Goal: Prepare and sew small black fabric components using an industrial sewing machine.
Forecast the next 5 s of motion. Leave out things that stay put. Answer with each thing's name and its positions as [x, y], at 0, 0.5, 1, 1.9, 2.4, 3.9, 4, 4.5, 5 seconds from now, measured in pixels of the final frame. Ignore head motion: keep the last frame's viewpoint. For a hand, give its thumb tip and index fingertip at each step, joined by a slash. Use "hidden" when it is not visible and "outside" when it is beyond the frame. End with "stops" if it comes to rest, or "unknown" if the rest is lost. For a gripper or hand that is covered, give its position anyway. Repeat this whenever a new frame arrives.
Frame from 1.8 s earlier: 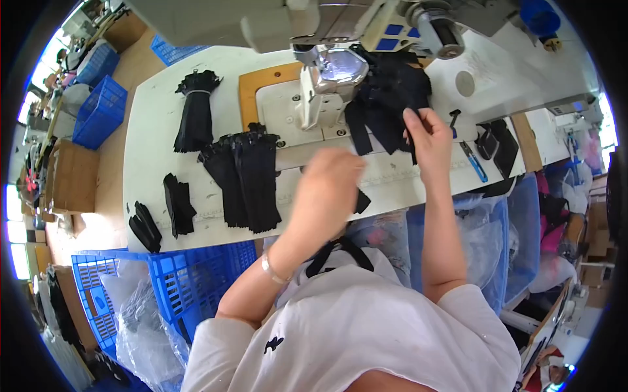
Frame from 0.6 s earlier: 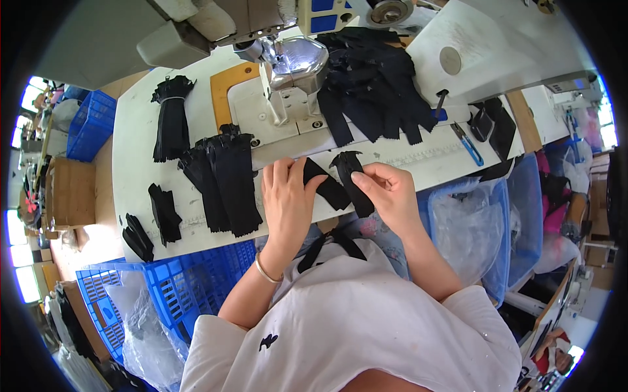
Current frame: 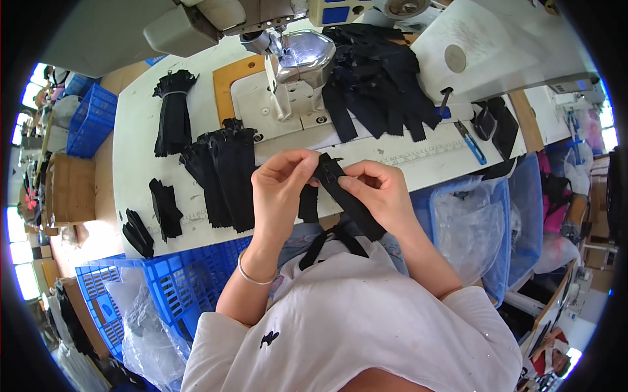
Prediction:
black zipper: [347, 197] [341, 194] [336, 193] [296, 120] [297, 117] [285, 92] [281, 91] [202, 138] [225, 184]
left hand: [316, 163]/[317, 158] [322, 176]/[317, 155] [315, 168]/[308, 150] [270, 61]/[268, 63] [273, 68]/[268, 68] [254, 48]/[257, 48] [251, 48]/[254, 47] [197, 138]/[201, 146] [335, 179]/[323, 164]
right hand: [341, 182]/[341, 180] [338, 181]/[338, 180] [334, 167]/[333, 167] [286, 86]/[295, 96] [294, 93]/[300, 99] [314, 110]/[308, 119] [339, 131]/[329, 134] [406, 100]/[411, 79] [351, 157]/[346, 160]

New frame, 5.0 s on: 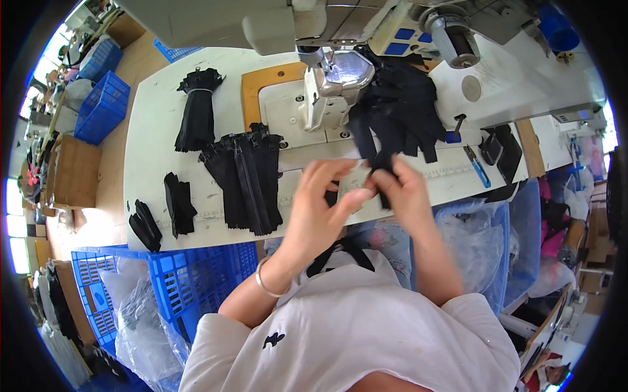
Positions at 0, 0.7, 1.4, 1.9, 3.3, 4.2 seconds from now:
black zipper: [383, 169] [366, 197] [357, 200] [354, 205] [326, 129] [329, 134]
small black fabric strip: [332, 194] [332, 198] [330, 207] stops
left hand: [359, 190]/[349, 175] [338, 186]/[332, 164] [341, 186]/[340, 172] [340, 182]/[337, 169] [318, 100]/[313, 100] [320, 118]/[321, 123]
right hand: [374, 171]/[368, 174] [367, 199]/[369, 201] [356, 195]/[355, 189] [359, 182]/[359, 179] [333, 139]/[337, 142] [339, 158]/[340, 159]

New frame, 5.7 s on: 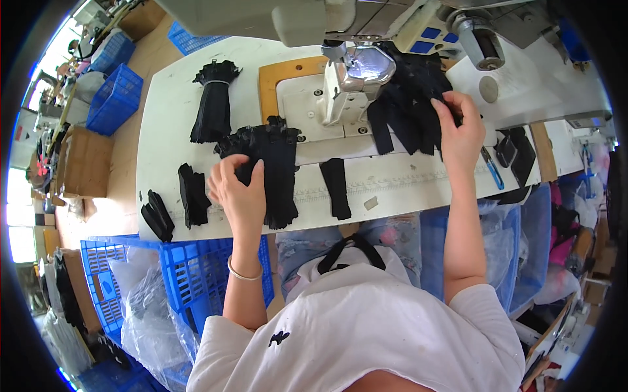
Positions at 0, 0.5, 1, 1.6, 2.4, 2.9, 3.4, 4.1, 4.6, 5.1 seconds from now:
black zipper: [446, 116] [393, 198] [374, 220] [378, 200] [373, 207] [364, 199] [356, 144] [349, 136] [347, 133] [353, 139]
left hand: [262, 165]/[255, 165] [378, 124]/[376, 114] [364, 196]/[351, 200] [340, 175]/[337, 156] [358, 188]/[354, 169] [349, 161]/[342, 149] [334, 78]/[332, 73] [328, 65]/[328, 64] [341, 116]/[331, 110] [343, 112]/[341, 114]
right hand: [437, 100]/[445, 97] [392, 205]/[401, 205] [380, 235]/[390, 232] [377, 188]/[380, 189] [369, 191]/[372, 189] [364, 181]/[366, 182] [355, 107]/[358, 111] [357, 95]/[357, 102] [354, 149]/[359, 145] [362, 148]/[364, 148]

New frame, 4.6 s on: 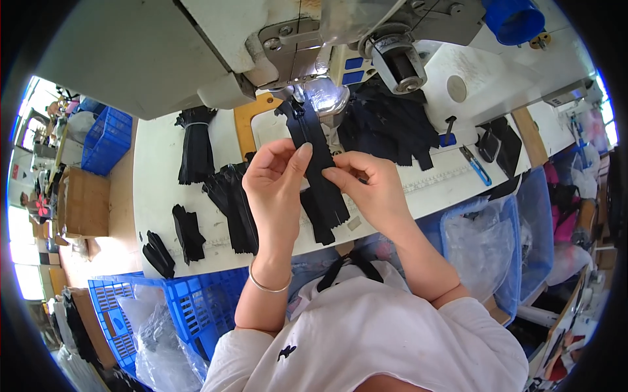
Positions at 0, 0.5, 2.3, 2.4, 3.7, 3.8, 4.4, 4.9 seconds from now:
black zipper: hidden hidden [377, 190] [379, 194] [379, 223] [392, 217] [363, 241] [361, 221]
left hand: [307, 148]/[298, 143] [307, 144]/[306, 146] [369, 185]/[368, 181] [374, 185]/[371, 182] [357, 145]/[357, 135] [366, 157]/[361, 140] [361, 239]/[354, 226] [316, 201]/[310, 185]
right hand: [326, 176]/[331, 171] [332, 175]/[336, 174] [378, 172]/[382, 171] [378, 179]/[383, 178] [380, 211]/[382, 205] [387, 203]/[389, 200] [368, 238]/[374, 234] [379, 218]/[377, 212]

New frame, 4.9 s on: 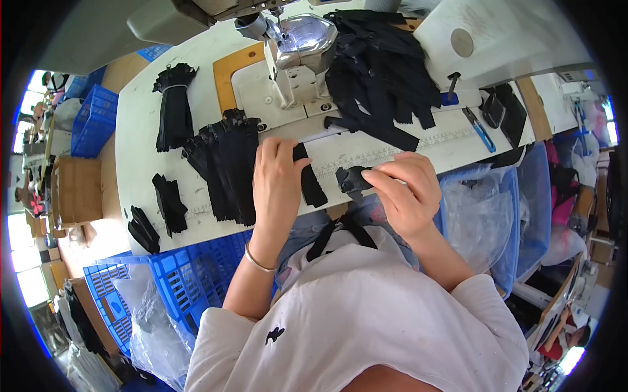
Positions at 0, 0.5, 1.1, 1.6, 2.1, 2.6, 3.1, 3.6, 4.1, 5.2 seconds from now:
black zipper: [354, 181] [353, 195] [351, 189] [329, 180] [317, 158] [298, 122] [300, 123] [300, 115] [298, 106] [224, 157]
small black fabric strip: [310, 179] [324, 192] stops
left hand: [304, 160]/[297, 142] [324, 156]/[323, 150] [332, 169]/[327, 156] [305, 148]/[298, 140] [284, 106]/[281, 103] [260, 43]/[265, 51] [258, 49]/[265, 51] [284, 94]/[285, 97] [277, 73]/[283, 83] [221, 146]/[219, 151]
right hand: [374, 179]/[372, 171] [347, 175]/[347, 172] [345, 174]/[349, 173] [324, 167]/[327, 164] [312, 136]/[318, 140] [290, 74]/[299, 85] [299, 82]/[303, 94] [312, 131]/[315, 130] [307, 111]/[317, 117] [372, 118]/[372, 104]

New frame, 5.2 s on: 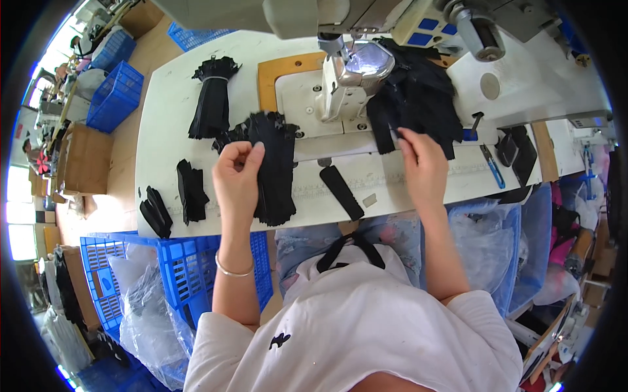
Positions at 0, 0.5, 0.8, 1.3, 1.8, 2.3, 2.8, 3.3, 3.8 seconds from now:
black zipper: [397, 135] [369, 195] [374, 231] [372, 202] [374, 206] [381, 213] [381, 211] [359, 170] [347, 126]
small black fabric strip: [341, 192] [341, 192] [341, 192] [341, 192] hidden hidden hidden hidden [371, 181]
left hand: [256, 146]/[253, 150] [370, 204]/[359, 192] [362, 219]/[359, 208] [328, 182]/[319, 167] [350, 172]/[354, 160] [348, 171]/[353, 163] [357, 176]/[356, 162] [340, 132]/[337, 117] [329, 73]/[329, 65]
right hand: [400, 143]/[402, 130] [370, 201]/[366, 198] [385, 238]/[384, 237] [376, 195]/[376, 193] [373, 197]/[374, 190] [377, 191]/[377, 187] [375, 190]/[377, 186] [356, 160]/[360, 162] [348, 114]/[355, 117]

